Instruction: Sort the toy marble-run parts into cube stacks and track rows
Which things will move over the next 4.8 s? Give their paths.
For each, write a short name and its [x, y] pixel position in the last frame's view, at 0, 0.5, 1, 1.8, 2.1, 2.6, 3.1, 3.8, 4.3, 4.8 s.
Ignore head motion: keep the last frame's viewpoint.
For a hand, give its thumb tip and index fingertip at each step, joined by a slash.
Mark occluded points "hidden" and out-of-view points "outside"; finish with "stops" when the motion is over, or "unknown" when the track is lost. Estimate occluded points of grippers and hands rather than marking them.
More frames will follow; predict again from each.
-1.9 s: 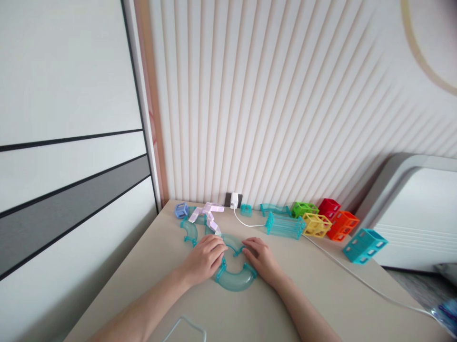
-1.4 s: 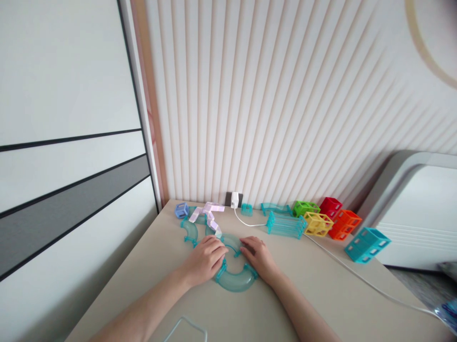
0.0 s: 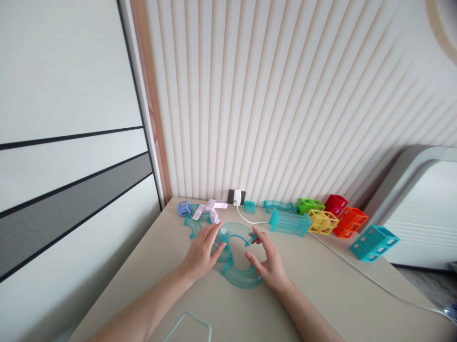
translucent teal curved track: [239, 231] [240, 239] [241, 247] [253, 239] [252, 243] [254, 244] [251, 242] [252, 237] [251, 237] [246, 251]
translucent teal curved track: [242, 279] [242, 279] [242, 279] [242, 279] [242, 279] [242, 279] [245, 274] [249, 273] [249, 272] [244, 261]
left hand: [222, 242]/[223, 222] [222, 243]/[228, 234] [225, 246]/[229, 234] [230, 281]/[234, 260] [227, 275]/[234, 264] [228, 279]/[239, 263] [231, 286]/[240, 258] [237, 285]/[243, 261] [235, 275]/[241, 257] [233, 262]/[237, 243]
right hand: [248, 249]/[251, 227] [253, 244]/[250, 234] [255, 240]/[255, 255] [267, 229]/[267, 247] [266, 233]/[266, 251] [269, 235]/[270, 243] [252, 248]/[250, 238] [258, 238]/[251, 230] [258, 239]/[251, 230] [254, 252]/[244, 242]

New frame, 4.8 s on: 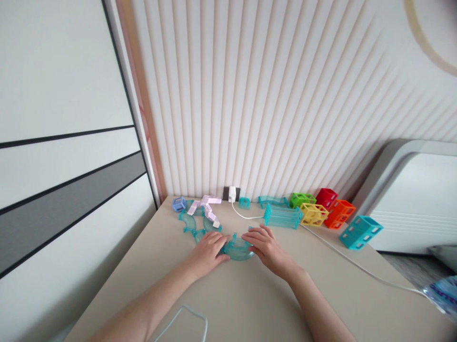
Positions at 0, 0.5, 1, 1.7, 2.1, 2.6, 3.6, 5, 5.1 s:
left hand: [229, 257]/[233, 238] [229, 253]/[232, 239] [227, 250]/[232, 237] [225, 250]/[227, 242] [226, 250]/[227, 245] [229, 246]/[228, 246] stops
right hand: [249, 246]/[239, 237] [244, 252]/[235, 241] [256, 247]/[251, 231] [257, 246]/[257, 246] [259, 245]/[258, 246] [261, 241]/[260, 244] stops

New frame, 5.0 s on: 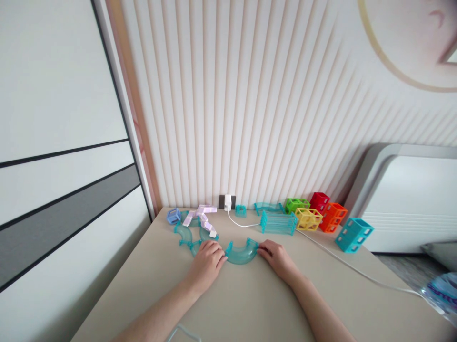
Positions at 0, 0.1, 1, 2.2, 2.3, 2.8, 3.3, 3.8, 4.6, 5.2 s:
translucent teal curved track: [241, 253] [241, 252] [249, 245] stops
translucent teal curved track: [241, 258] [241, 258] [249, 251] stops
translucent teal curved track: hidden hidden hidden [206, 259] [206, 258] [209, 261] [211, 262] [214, 266] [239, 239] [250, 239]
left hand: [225, 256]/[225, 258] [225, 256]/[225, 258] [222, 259]/[225, 256] [197, 246]/[200, 244] [197, 247]/[200, 245] [200, 254]/[201, 250] [211, 264]/[220, 243] [212, 275]/[218, 246] [226, 239]/[228, 228] [235, 239]/[240, 231]
right hand: [258, 249]/[257, 253] [258, 248]/[257, 253] [265, 243]/[263, 246] [271, 238]/[267, 227] [266, 240]/[261, 231] [232, 270]/[221, 259] [229, 271]/[220, 258] [227, 270]/[225, 270] [258, 240]/[253, 233] [265, 232]/[261, 229]

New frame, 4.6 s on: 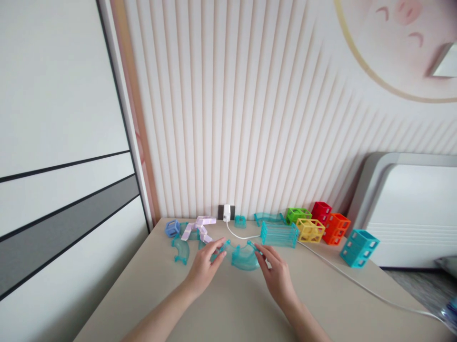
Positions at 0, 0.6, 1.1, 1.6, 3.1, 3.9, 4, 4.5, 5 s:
translucent teal curved track: [238, 253] [249, 252] stops
left hand: [223, 252]/[226, 241] [234, 252]/[239, 244] [233, 254]/[238, 243] [233, 254]/[234, 254] [232, 257]/[234, 247] [232, 260]/[231, 262] stops
right hand: [257, 254]/[252, 246] [265, 245]/[260, 241] [265, 248]/[261, 242] [266, 254]/[262, 254] [264, 259]/[262, 257] stops

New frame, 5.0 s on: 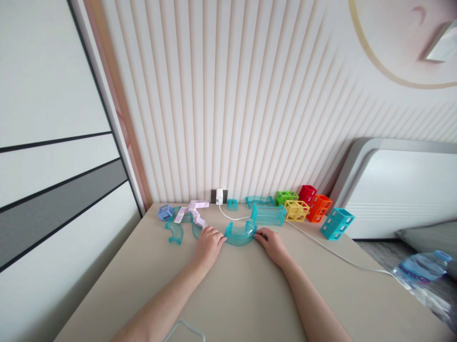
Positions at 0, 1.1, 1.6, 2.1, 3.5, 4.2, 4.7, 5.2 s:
translucent teal curved track: [240, 237] [254, 241] [275, 238] stops
translucent teal curved track: [240, 241] [254, 246] [275, 242] stops
translucent teal curved track: [240, 232] [254, 236] [275, 233] stops
translucent teal curved track: [196, 232] [196, 232] [196, 232] [196, 232] [196, 232] [204, 236] [206, 240] [207, 248]
left hand: [225, 238]/[224, 241] [238, 240]/[237, 246] [259, 237]/[257, 241] [257, 238]/[256, 242] [199, 244]/[208, 230] [203, 235]/[208, 222] stops
right hand: [255, 234]/[253, 237] [270, 239]/[268, 241] [291, 238]/[286, 240] [293, 239]/[288, 238] [214, 245]/[204, 236] [217, 246]/[203, 236] [218, 246]/[205, 234] [222, 249]/[207, 243]

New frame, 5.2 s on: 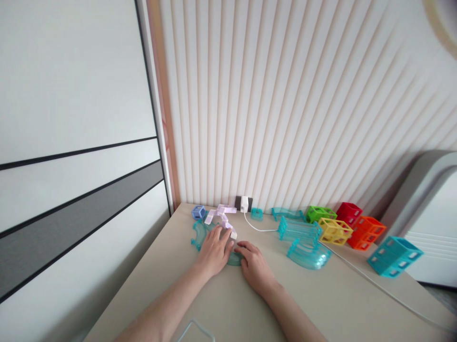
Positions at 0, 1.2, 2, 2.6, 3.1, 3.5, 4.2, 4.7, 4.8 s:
translucent teal curved track: [233, 257] [228, 255] [228, 256] [227, 254] [234, 244] [244, 237] [250, 236] [241, 241] [241, 239]
translucent teal curved track: [200, 235] [199, 234] [198, 236] [203, 249] [216, 247] [229, 250] [231, 229] [235, 233] [238, 235]
left hand: [230, 242]/[232, 229] [206, 241]/[206, 234] [208, 241]/[205, 241] [191, 239]/[198, 230] [205, 237]/[206, 238] [221, 236]/[218, 237] [221, 231]/[215, 233] [232, 242]/[231, 237] [234, 245]/[233, 240]
right hand: [247, 261]/[232, 251] [243, 263]/[232, 252] [243, 263]/[232, 253] [235, 263]/[231, 253] [237, 254]/[235, 242] [246, 245]/[246, 235] [252, 244]/[252, 234] [241, 251]/[243, 243] [241, 250]/[244, 242]

